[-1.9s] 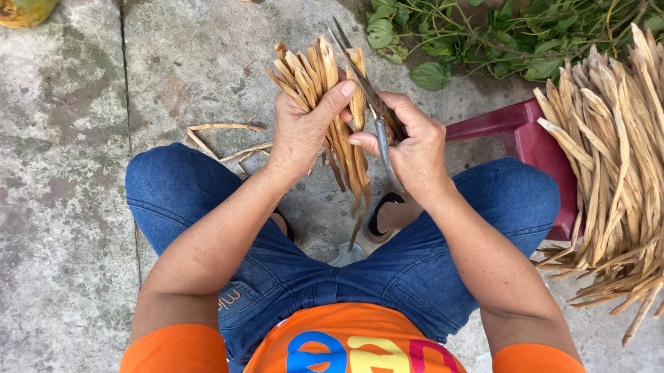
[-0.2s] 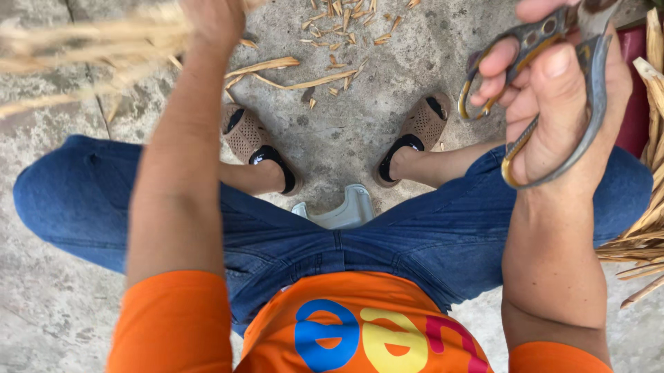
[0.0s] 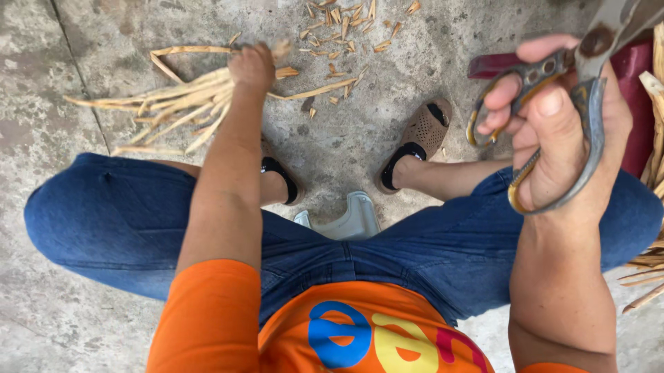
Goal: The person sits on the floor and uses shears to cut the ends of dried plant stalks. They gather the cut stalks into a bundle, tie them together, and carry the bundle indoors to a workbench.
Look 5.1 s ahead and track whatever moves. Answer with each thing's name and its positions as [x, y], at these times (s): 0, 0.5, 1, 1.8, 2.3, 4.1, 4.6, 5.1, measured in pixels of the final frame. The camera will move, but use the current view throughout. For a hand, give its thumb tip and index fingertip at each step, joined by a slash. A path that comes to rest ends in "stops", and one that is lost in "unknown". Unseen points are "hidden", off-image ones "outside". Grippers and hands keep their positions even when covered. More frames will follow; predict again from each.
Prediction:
metal shears: [586, 62] [570, 59] [501, 58] [474, 63] [437, 66] [593, 98] [562, 84] [566, 84]
small bunch of dried stalks: [192, 98] [211, 100] [319, 3] [349, 68] [354, 73] hidden [237, 100] [352, 16]
left hand: [266, 60]/[255, 55] [276, 57]/[268, 50] outside [385, 41]/[385, 17] [396, 52]/[390, 42] unknown
right hand: [548, 104]/[533, 72] [523, 93]/[515, 64] [441, 90]/[474, 34] [413, 113]/[452, 31] [389, 121]/[438, 45] [541, 141]/[529, 109] [510, 108]/[510, 85] [508, 109]/[546, 56]

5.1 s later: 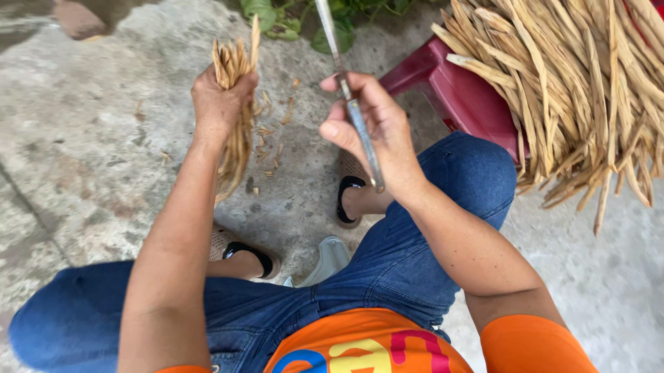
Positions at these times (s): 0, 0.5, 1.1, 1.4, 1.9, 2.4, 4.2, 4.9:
metal shears: [349, 98] [313, 96] [293, 98] [290, 98] [280, 99] [278, 62] hidden [600, 47]
small bunch of dried stalks: [237, 114] [249, 143] [244, 139] [243, 137] [232, 144] [202, 138] outside hidden
left hand: [253, 81]/[246, 77] [273, 110]/[264, 100] [266, 111]/[260, 93] [266, 110]/[257, 93] [251, 115]/[243, 102] [214, 113]/[182, 83] outside [471, 98]/[472, 74]
right hand: [321, 130]/[328, 88] [292, 142]/[307, 78] [270, 145]/[287, 79] [268, 145]/[285, 82] [263, 142]/[271, 93] [249, 131]/[258, 49] [659, 53]/outside [585, 41]/[601, 34]

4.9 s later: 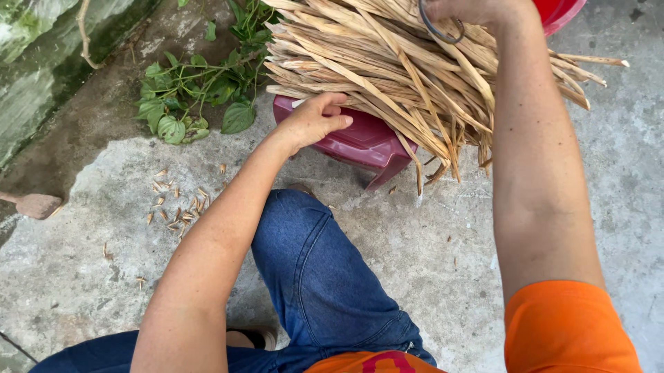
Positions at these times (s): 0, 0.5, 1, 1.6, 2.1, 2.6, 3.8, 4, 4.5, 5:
metal shears: [440, 21] [442, 18] [444, 16] [322, 108] [350, 134] [360, 138] [325, 164] [316, 181] [330, 222] [334, 212]
left hand: [349, 121]/[345, 98] [316, 122]/[313, 107] [245, 144]/[244, 128] [233, 158]/[237, 140] [264, 157]/[266, 145] [321, 151]/[320, 140] [285, 141]/[281, 140] [276, 155]/[265, 139] [272, 163]/[262, 141] [280, 169]/[273, 148]

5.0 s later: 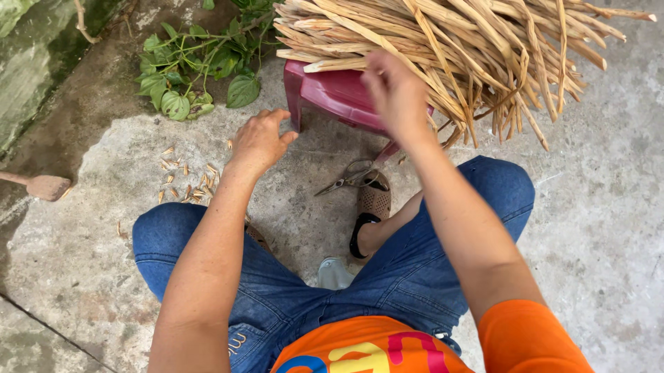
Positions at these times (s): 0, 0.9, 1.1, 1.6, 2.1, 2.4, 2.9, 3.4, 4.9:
large bundle of dried stalks: [446, 47] [446, 47] [446, 47] [446, 47] [431, 41] [422, 42] [412, 54] [400, 57] [360, 22]
single dried stalk: hidden [369, 31] [344, 77] [444, 136] [395, 127] [405, 132] [391, 176] [500, 170] hidden
left hand: [296, 136]/[287, 115] [355, 104]/[352, 86] [321, 61]/[331, 60] [333, 56]/[329, 37] [418, 40]/[398, 3] [410, 56]/[389, 6] [413, 58]/[390, 21] [412, 58]/[378, 43] [371, 21]/[373, 38]
right hand: [363, 81]/[366, 68] [404, 48]/[402, 54] [376, 84]/[374, 82] [472, 154]/[463, 134] [410, 141]/[401, 118] [419, 150]/[407, 132] [390, 161]/[383, 144] [498, 167]/[478, 153] [370, 45]/[344, 35]

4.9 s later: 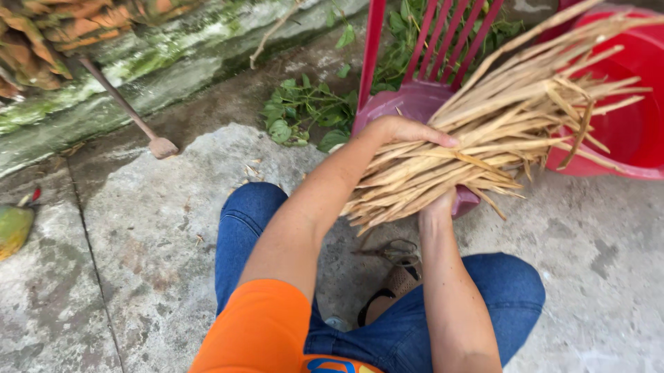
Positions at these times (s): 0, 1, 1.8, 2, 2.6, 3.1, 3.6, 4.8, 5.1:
large bundle of dried stalks: [456, 140] [445, 148] [444, 148] [443, 148] [443, 150] [438, 154] [433, 156] [440, 146] [434, 143]
single dried stalk: hidden [377, 236] hidden hidden hidden [419, 256] hidden [417, 129] [413, 126]
left hand: [467, 144]/[462, 155] [436, 151]/[424, 151] [434, 150]/[428, 152] [433, 149]/[428, 156] [432, 149]/[421, 158] [439, 155]/[422, 127] [428, 101]/[421, 126] [418, 152]/[395, 102] [424, 156]/[403, 119]
right hand: [457, 157]/[438, 142] [437, 165]/[424, 158] [434, 152]/[416, 151] [429, 153]/[411, 156] [423, 157]/[414, 163] [426, 193]/[421, 192] [434, 180]/[426, 170] [411, 109]/[407, 112] [409, 109]/[403, 111]

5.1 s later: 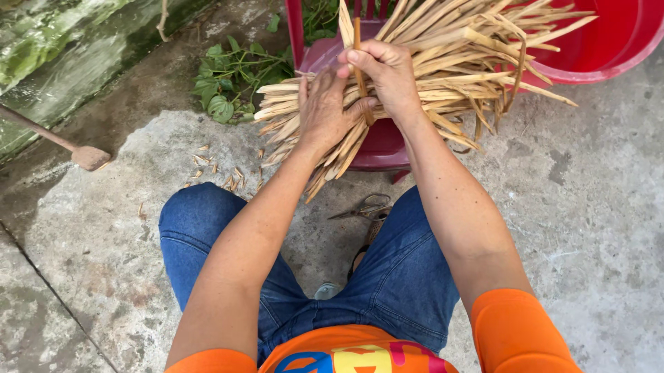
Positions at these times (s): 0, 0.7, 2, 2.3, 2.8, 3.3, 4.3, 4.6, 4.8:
single dried stalk: [359, 73] [368, 76] [369, 103] [370, 99] [369, 101] [370, 99] [373, 99] [373, 104] [374, 105]
left hand: [377, 104]/[348, 66] [374, 85]/[368, 81] [368, 96]/[365, 89] [370, 96]/[369, 84] [371, 101]/[366, 91] [368, 86]/[361, 82] [374, 111]/[368, 96] [375, 111]/[365, 100] [372, 106]/[364, 103]
right hand: [350, 53]/[344, 57] [371, 69]/[369, 53] [363, 86]/[372, 85] [379, 85]/[395, 81] [360, 89]/[372, 90] [380, 84]/[385, 86] [380, 98]/[378, 101] [380, 106]/[379, 101] [385, 102]/[388, 102]

